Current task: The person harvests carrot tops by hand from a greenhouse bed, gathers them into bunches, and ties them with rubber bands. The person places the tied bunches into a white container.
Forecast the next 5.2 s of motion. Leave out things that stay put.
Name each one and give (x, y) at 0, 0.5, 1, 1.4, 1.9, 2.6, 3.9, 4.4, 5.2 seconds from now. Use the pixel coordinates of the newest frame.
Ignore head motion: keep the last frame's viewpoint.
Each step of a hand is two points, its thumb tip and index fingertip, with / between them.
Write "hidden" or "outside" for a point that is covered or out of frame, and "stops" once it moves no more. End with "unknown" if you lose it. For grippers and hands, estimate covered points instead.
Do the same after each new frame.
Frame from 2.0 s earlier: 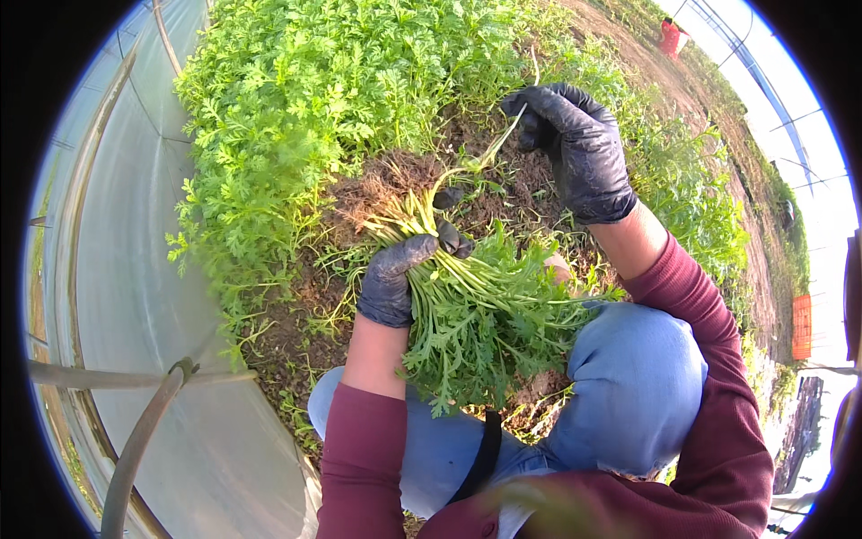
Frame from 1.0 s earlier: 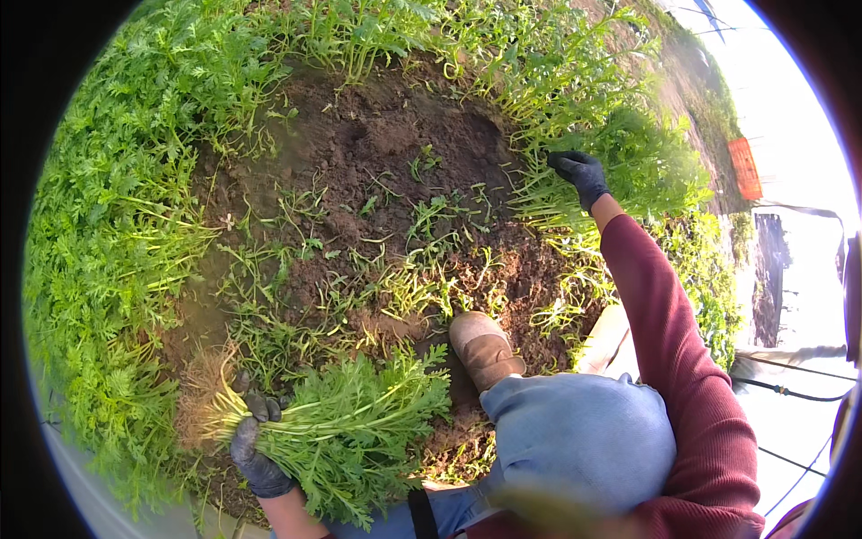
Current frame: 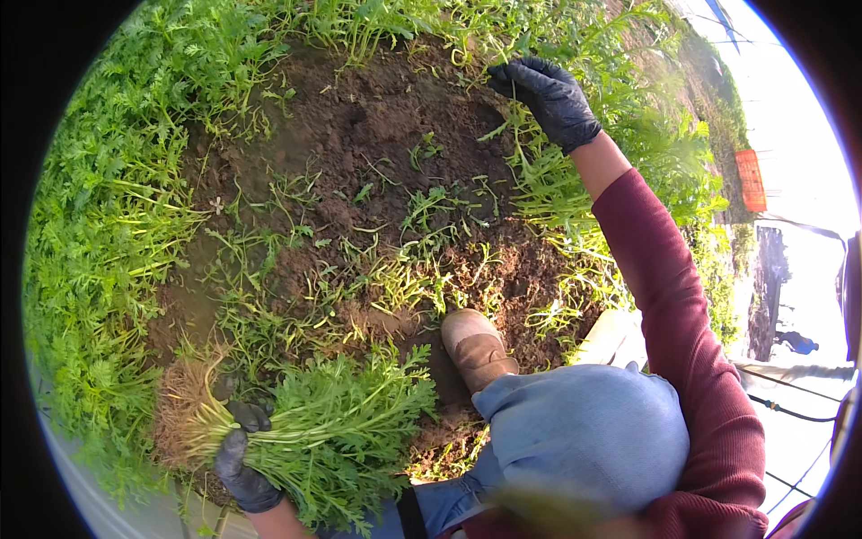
large bunch of leafy greens with roots: (283, 438) (292, 444) (295, 446) (299, 439) (298, 440) (306, 436) stops
thin green sprig: (513, 115) (358, 127) stops
left hand: (239, 440)/(243, 413) (244, 452)/(239, 398) (252, 451)/(239, 393) (260, 447)/(244, 386) (260, 447)/(246, 388) (273, 440)/(262, 394) (289, 442)/(273, 382) (285, 449)/(278, 416) (285, 444)/(265, 404)
right hand: (518, 80)/(501, 77) (536, 213)/(534, 207) (511, 183)/(509, 184) (528, 186)/(536, 180) (562, 130)/(558, 134) (514, 190)/(514, 185) (544, 226)/(545, 215) (541, 218)/(544, 218) (551, 232)/(556, 226)

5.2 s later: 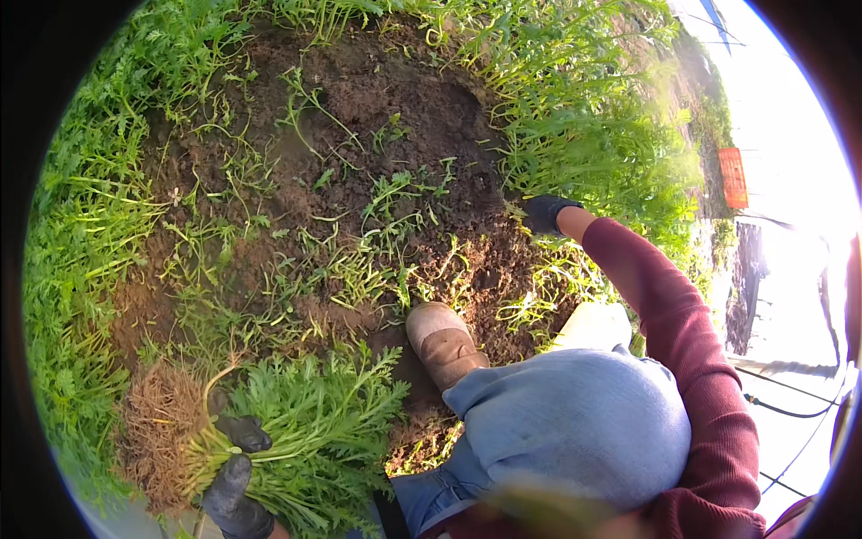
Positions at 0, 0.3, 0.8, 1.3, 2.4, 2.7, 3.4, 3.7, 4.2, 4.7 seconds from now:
large bunch of leafy greens with roots: (267, 451) (268, 444) (263, 448) (272, 442) (277, 430) (280, 426) (305, 407) (275, 420) (205, 444) (235, 477)
handful of leafy greens with roots: hidden hidden hidden (583, 188) (595, 189) (597, 203) (390, 290) (299, 381) hidden hidden
left hand: (239, 457)/(218, 414) (235, 457)/(207, 395) (229, 453)/(208, 397) (241, 449)/(225, 392) (252, 436)/(238, 387) (260, 441)/(240, 374) (277, 390)/(296, 373) (259, 388)/(269, 358) (177, 423)/(176, 398) (178, 459)/(171, 410)
right hand: (525, 221)/(531, 215) (541, 231)/(542, 225) (538, 226)/(540, 225) (534, 221)/(539, 215) (545, 208)/(552, 200) (550, 218)/(555, 214) (348, 286)/(349, 301) (227, 384)/(262, 345) (153, 472)/(165, 350) (223, 512)/(192, 464)

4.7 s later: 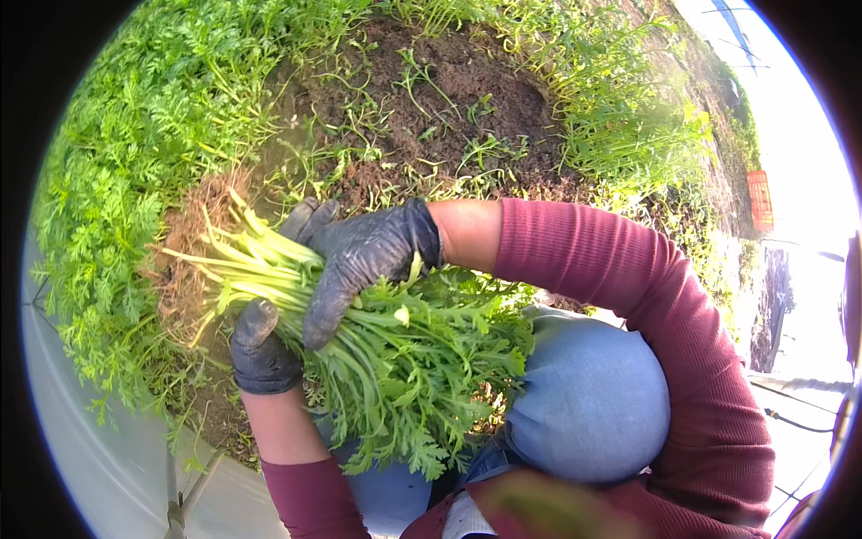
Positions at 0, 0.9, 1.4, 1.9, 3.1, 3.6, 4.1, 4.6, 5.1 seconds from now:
large bunch of leafy greens with roots: (337, 310) (331, 303) (359, 277) (385, 279) (402, 287) (406, 281) (411, 280) (422, 272) (414, 275)
leafy green sprig: hidden hidden (595, 22) (475, 108) stops
left hand: (277, 281)/(283, 244) (266, 287)/(258, 245) (305, 250)/(298, 215) (332, 265)/(313, 232) (346, 284)/(315, 246) (356, 279)/(326, 239) (373, 279)/(341, 233) (398, 274)/(365, 221) (383, 277)/(356, 222)
right hand: (319, 328)/(287, 296) (570, 144)/(582, 137) (628, 63)/(615, 39) (596, 139)/(596, 122) (573, 104)/(571, 102) (573, 139)/(573, 136) (577, 151)/(575, 147) (566, 159)/(570, 150) (573, 164)/(572, 159)

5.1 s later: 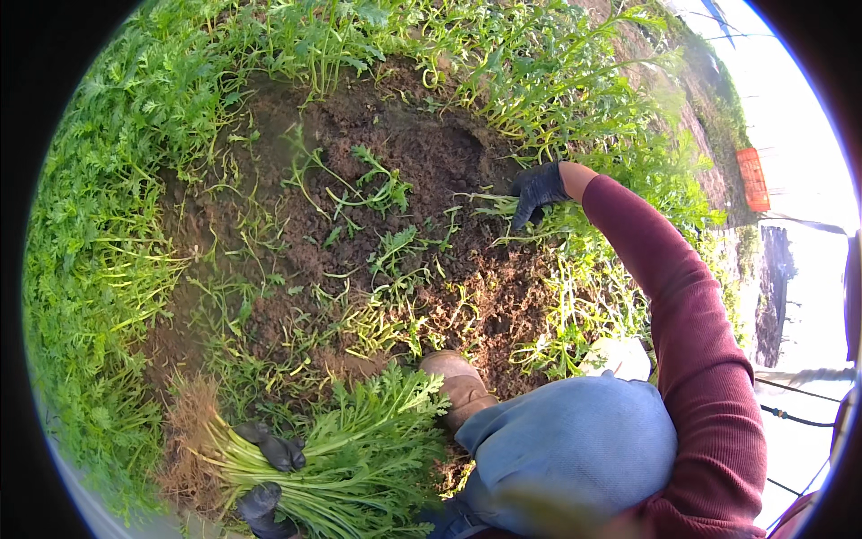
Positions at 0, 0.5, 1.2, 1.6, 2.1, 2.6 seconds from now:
large bunch of leafy greens with roots: (307, 474) (307, 468) (295, 484) (288, 495) (322, 430) (289, 504)
small handful of pale-stemmed greens: (572, 209) (582, 207) (570, 232) (502, 275) (267, 477) (266, 514)
left hand: (275, 492)/(248, 423) (281, 485)/(258, 414) (276, 505)/(251, 437) (270, 502)/(271, 441) (277, 418)/(304, 396) (272, 494)/(271, 461)
right hand: (525, 229)/(525, 217) (559, 227)/(555, 220) (535, 239)/(537, 233) (460, 257)/(470, 245) (253, 435)/(271, 416) (242, 461)/(248, 445)

